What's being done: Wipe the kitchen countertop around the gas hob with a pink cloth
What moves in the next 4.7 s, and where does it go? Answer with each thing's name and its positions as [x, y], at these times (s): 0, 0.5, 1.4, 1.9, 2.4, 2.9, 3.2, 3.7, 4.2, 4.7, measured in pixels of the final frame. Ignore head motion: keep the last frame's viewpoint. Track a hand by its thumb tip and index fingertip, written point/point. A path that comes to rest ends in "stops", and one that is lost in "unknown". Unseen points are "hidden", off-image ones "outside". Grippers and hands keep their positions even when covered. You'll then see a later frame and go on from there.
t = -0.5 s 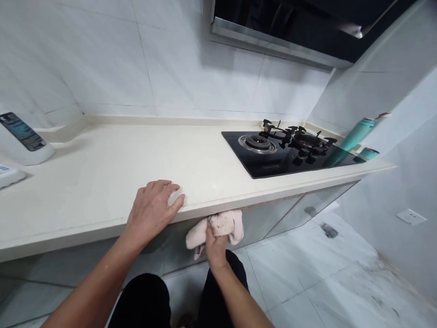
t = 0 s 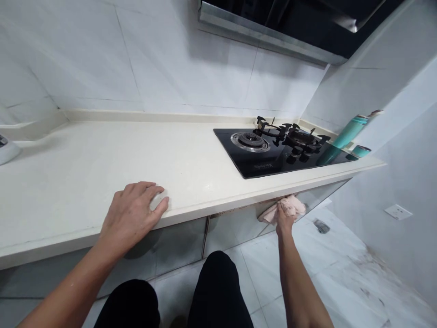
pink cloth with purple stripe: [284, 209] [199, 242] [266, 225] [300, 217] [295, 198] [214, 225] [268, 208] [190, 247] [291, 175] [268, 170]
right hand: [278, 200]/[286, 202] [204, 234]/[208, 230] unknown

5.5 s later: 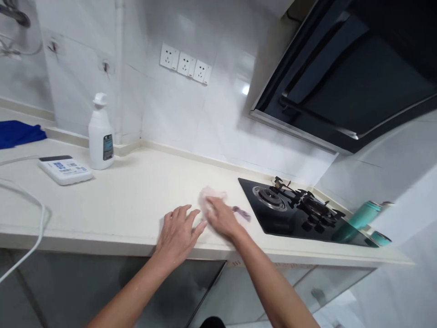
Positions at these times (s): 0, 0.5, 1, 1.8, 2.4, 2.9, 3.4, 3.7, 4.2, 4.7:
pink cloth with purple stripe: [220, 208] [272, 228] [310, 231] [253, 224] [325, 251] [327, 237] [293, 238] [253, 236] [222, 211] [235, 227]
left hand: [201, 222]/[199, 213] [201, 221]/[197, 216] [207, 223]/[200, 220] [205, 225]/[199, 221] [203, 227]/[198, 223] [205, 227]/[199, 223] [208, 227]/[204, 224] [207, 225]/[204, 218] [187, 212]/[186, 202] [197, 218]/[196, 212]
right hand: [210, 214]/[206, 200] [283, 234]/[280, 230] [297, 214]/[303, 219] [241, 217]/[244, 215] [328, 251]/[328, 255] [321, 230]/[325, 229] [288, 237]/[288, 238] [239, 233]/[242, 232] [234, 193]/[224, 198] [264, 212]/[262, 207]

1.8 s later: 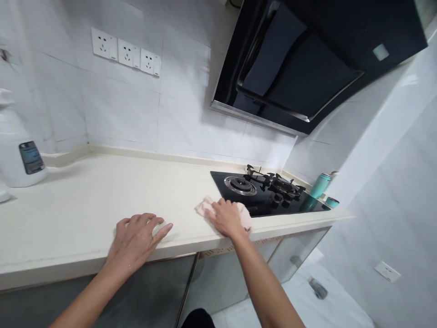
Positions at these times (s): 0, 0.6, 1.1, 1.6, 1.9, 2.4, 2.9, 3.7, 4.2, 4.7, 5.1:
pink cloth with purple stripe: [224, 215] [288, 225] [291, 212] [262, 219] [224, 227] [187, 209] [203, 222] [211, 221] [277, 239] [275, 230] [207, 158]
left hand: [166, 226]/[162, 224] [163, 229]/[161, 226] [166, 229]/[162, 226] [168, 227]/[166, 226] [166, 226]/[166, 220] [143, 217]/[145, 207] [155, 221]/[157, 215] [198, 235]/[197, 213] [255, 276]/[255, 257] [225, 216]/[227, 215] [169, 126]/[172, 122]
right hand: [207, 210]/[212, 208] [289, 224]/[290, 227] [285, 207]/[289, 206] [255, 220]/[257, 221] [206, 226]/[211, 225] [193, 188]/[187, 195] [228, 201]/[228, 197] [232, 207]/[228, 209] unknown

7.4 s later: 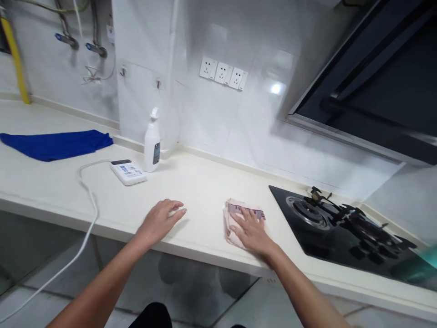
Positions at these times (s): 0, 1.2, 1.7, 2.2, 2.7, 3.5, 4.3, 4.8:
pink cloth with purple stripe: [243, 222] [256, 181] [198, 171] [180, 204] [191, 194] [255, 191] [234, 207] [265, 226]
left hand: [185, 210]/[182, 209] [184, 223]/[183, 211] [182, 216]/[181, 203] [172, 206]/[171, 192] [169, 212]/[176, 202] [174, 206]/[169, 202] [174, 206]/[173, 200] [178, 208]/[177, 200]
right hand: [230, 227]/[231, 214] [248, 178]/[252, 178] [185, 171]/[189, 166] [160, 230]/[152, 208] [186, 198]/[181, 190] [242, 187]/[244, 184] [230, 211]/[227, 202] [254, 229]/[255, 217]

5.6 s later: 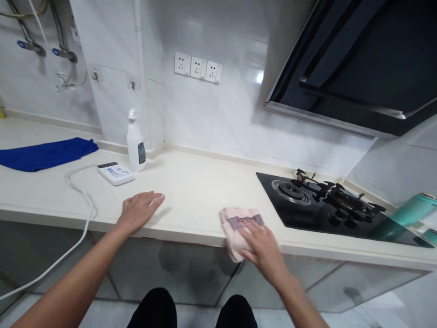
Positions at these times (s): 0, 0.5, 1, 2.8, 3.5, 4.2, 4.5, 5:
pink cloth with purple stripe: [243, 231] [262, 238] [145, 215] [208, 166] [271, 220] [265, 189] [259, 177] [281, 201]
left hand: [161, 197]/[162, 197] [164, 198]/[164, 195] [152, 227]/[151, 209] [220, 166]/[211, 161] [290, 228]/[284, 212] [274, 186]/[272, 183] [267, 179]/[264, 173] [294, 204]/[292, 197]
right hand: [242, 249]/[237, 231] [250, 248]/[246, 232] [128, 244]/[122, 225] [293, 228]/[292, 222] [295, 220]/[289, 217] [299, 216]/[296, 216] [300, 216]/[297, 216] [305, 216]/[300, 220]

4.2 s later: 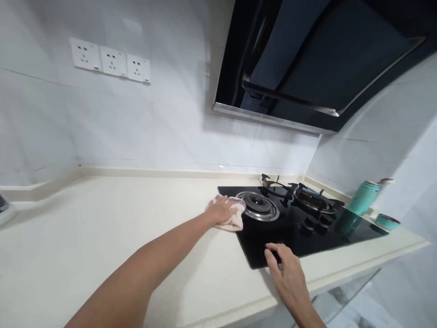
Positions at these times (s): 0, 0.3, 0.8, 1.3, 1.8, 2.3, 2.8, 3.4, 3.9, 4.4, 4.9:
pink cloth with purple stripe: [228, 212] [222, 195] [247, 226] [279, 224] [254, 272] [176, 257] [222, 295] outside outside outside [99, 289]
left hand: [237, 207]/[236, 202] [231, 196]/[227, 188] [261, 229]/[260, 217] [298, 239]/[294, 226] [279, 290]/[279, 263] [187, 260]/[191, 234] [245, 309]/[243, 269] outside/[111, 311] outside outside/[176, 287] [119, 288]/[129, 252]
right hand: [267, 251]/[265, 248] [269, 249]/[267, 248] [274, 253]/[270, 258] [277, 247]/[273, 251] [283, 246]/[282, 241] [270, 248]/[271, 248] [272, 245]/[271, 244] [270, 250]/[272, 249] [266, 251]/[272, 246] [263, 252]/[269, 245] [263, 253]/[269, 245]

